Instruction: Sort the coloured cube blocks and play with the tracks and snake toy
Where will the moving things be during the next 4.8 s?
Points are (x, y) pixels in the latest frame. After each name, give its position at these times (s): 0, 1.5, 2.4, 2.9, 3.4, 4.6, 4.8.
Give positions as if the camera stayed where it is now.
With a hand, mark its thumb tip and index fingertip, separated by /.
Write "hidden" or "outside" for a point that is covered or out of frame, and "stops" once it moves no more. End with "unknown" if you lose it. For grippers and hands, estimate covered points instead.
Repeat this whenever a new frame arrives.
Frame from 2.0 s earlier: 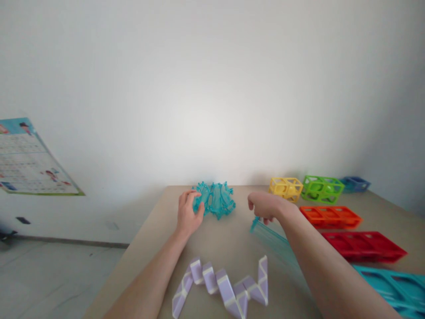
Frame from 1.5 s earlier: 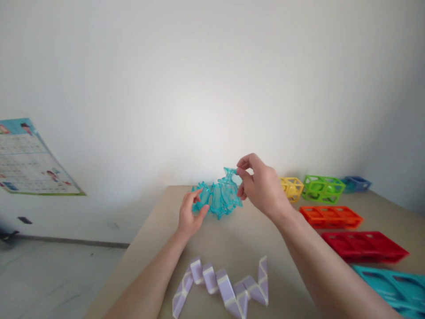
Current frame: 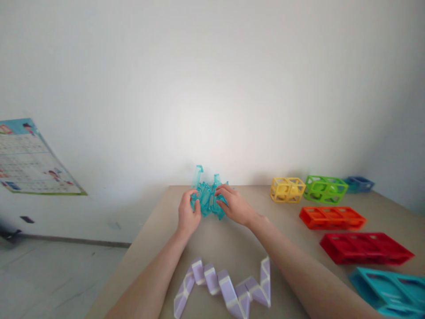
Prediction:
purple and white snake puzzle toy: (226, 286) (226, 286) (226, 286) (225, 272) (211, 236) (214, 247) (215, 248)
left hand: (198, 200)/(197, 192) (205, 197)/(200, 185) (226, 256)/(230, 252) (220, 272)/(231, 262) (213, 214)/(231, 221) (226, 239)/(234, 236) (227, 238)/(231, 241)
right hand: (220, 201)/(215, 197) (217, 215)/(225, 182) (256, 197)/(250, 198) (245, 261)/(249, 261) (245, 229)/(249, 243) (262, 227)/(240, 227) (248, 245)/(241, 229)

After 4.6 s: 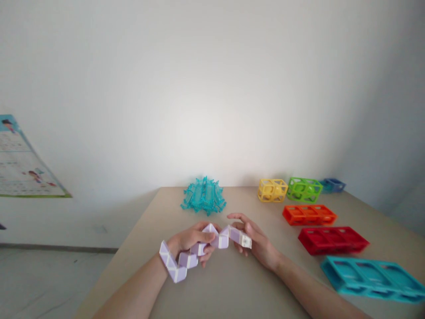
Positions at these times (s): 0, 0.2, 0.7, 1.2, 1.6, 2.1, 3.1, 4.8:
purple and white snake puzzle toy: (203, 244) (204, 244) (207, 248) (209, 251) (207, 252) (208, 257) (210, 240) (222, 222)
left hand: (214, 235)/(222, 233) (215, 234)/(219, 238) (223, 251)/(220, 251) (221, 246)/(221, 255) (213, 233)/(222, 254) (211, 232)/(221, 264) (220, 219)/(225, 247) unknown
right hand: (247, 223)/(228, 224) (234, 239)/(228, 226) (230, 233)/(232, 244) (234, 227)/(237, 242) (236, 223)/(235, 236) (234, 227)/(225, 232) (228, 226)/(229, 241) (224, 251)/(230, 262)

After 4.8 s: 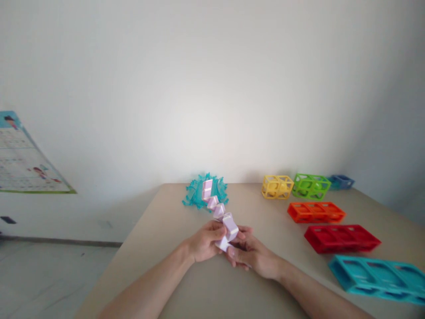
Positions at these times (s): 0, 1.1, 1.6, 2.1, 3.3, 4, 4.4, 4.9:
purple and white snake puzzle toy: (226, 219) (220, 203) (214, 215) (212, 214) (226, 238) (226, 232) (223, 229) (226, 239)
right hand: (228, 249)/(234, 260) (227, 234)/(228, 233) (226, 242)/(231, 250) (225, 232)/(229, 240) (230, 226)/(230, 240) (229, 235)/(234, 248) (234, 230)/(229, 243) (234, 228)/(230, 250)

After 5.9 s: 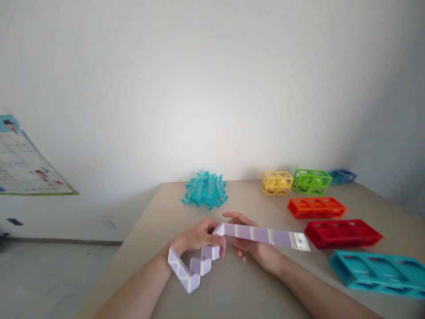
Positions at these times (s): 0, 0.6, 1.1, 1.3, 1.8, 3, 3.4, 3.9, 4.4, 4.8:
purple and white snake puzzle toy: (227, 230) (230, 233) (240, 221) (239, 218) (248, 217) (261, 213) (252, 212) (248, 215) stops
left hand: (227, 242)/(223, 254) (227, 247)/(230, 251) (232, 228)/(228, 228) (231, 225)/(229, 224) (227, 215)/(234, 223) (210, 209)/(215, 204) (213, 204)/(214, 213) (215, 205)/(223, 216) (225, 228)/(228, 220) (225, 225)/(226, 220)
right hand: (230, 239)/(224, 221) (241, 216)/(232, 227) (235, 217)/(238, 222) (233, 219)/(235, 220) (234, 216)/(236, 218) (244, 209)/(248, 213) (242, 214)/(244, 215) (237, 220)/(238, 212) (235, 219)/(236, 215) (235, 217)/(239, 212)

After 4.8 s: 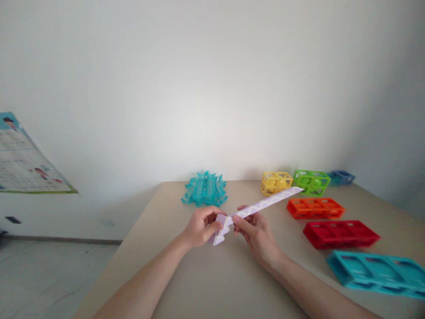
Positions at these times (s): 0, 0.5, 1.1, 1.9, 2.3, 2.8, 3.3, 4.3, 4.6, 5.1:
purple and white snake puzzle toy: (247, 212) (261, 215) (253, 219) (244, 218) (242, 216) (236, 222) (245, 210) (278, 218) (276, 212) (280, 216)
left hand: (224, 224)/(226, 219) (222, 218)/(222, 222) (218, 228)/(228, 208) (207, 241)/(230, 262) (212, 225)/(212, 253) (219, 235)/(229, 263) (222, 211)/(231, 234) (221, 209)/(238, 221) (219, 208)/(238, 231) (219, 209)/(233, 232)
right hand: (235, 216)/(238, 212) (234, 219)/(242, 214) (230, 225)/(229, 218) (236, 225)/(233, 216) (242, 218)/(237, 214) (242, 220)/(229, 217) (234, 219)/(239, 218) (237, 218)/(241, 211) (239, 215)/(242, 207) (238, 219)/(238, 212)

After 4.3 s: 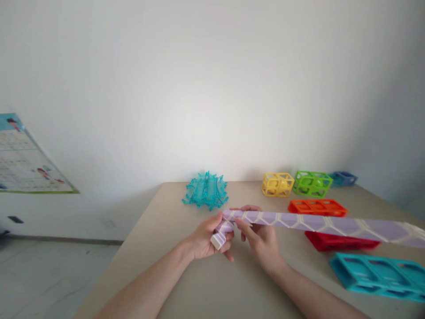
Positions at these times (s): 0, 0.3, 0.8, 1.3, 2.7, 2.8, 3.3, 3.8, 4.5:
purple and white snake puzzle toy: (279, 220) (277, 214) (281, 217) (270, 205) (258, 205) (258, 205) (286, 210) (280, 206) (277, 205)
left hand: (222, 210)/(239, 222) (219, 209)/(238, 232) (219, 210)/(234, 233) (224, 216)/(235, 241) (222, 217)/(227, 204) (227, 229)/(235, 215) (232, 225)/(236, 240) (227, 224)/(242, 224) (219, 216)/(237, 228)
right hand: (238, 219)/(241, 212) (239, 216)/(243, 208) (239, 220)/(239, 213) (243, 219)/(244, 212) (238, 225)/(242, 214) (239, 224)/(243, 212) (238, 224)/(251, 213) (242, 217)/(248, 210) (246, 213)/(253, 207)

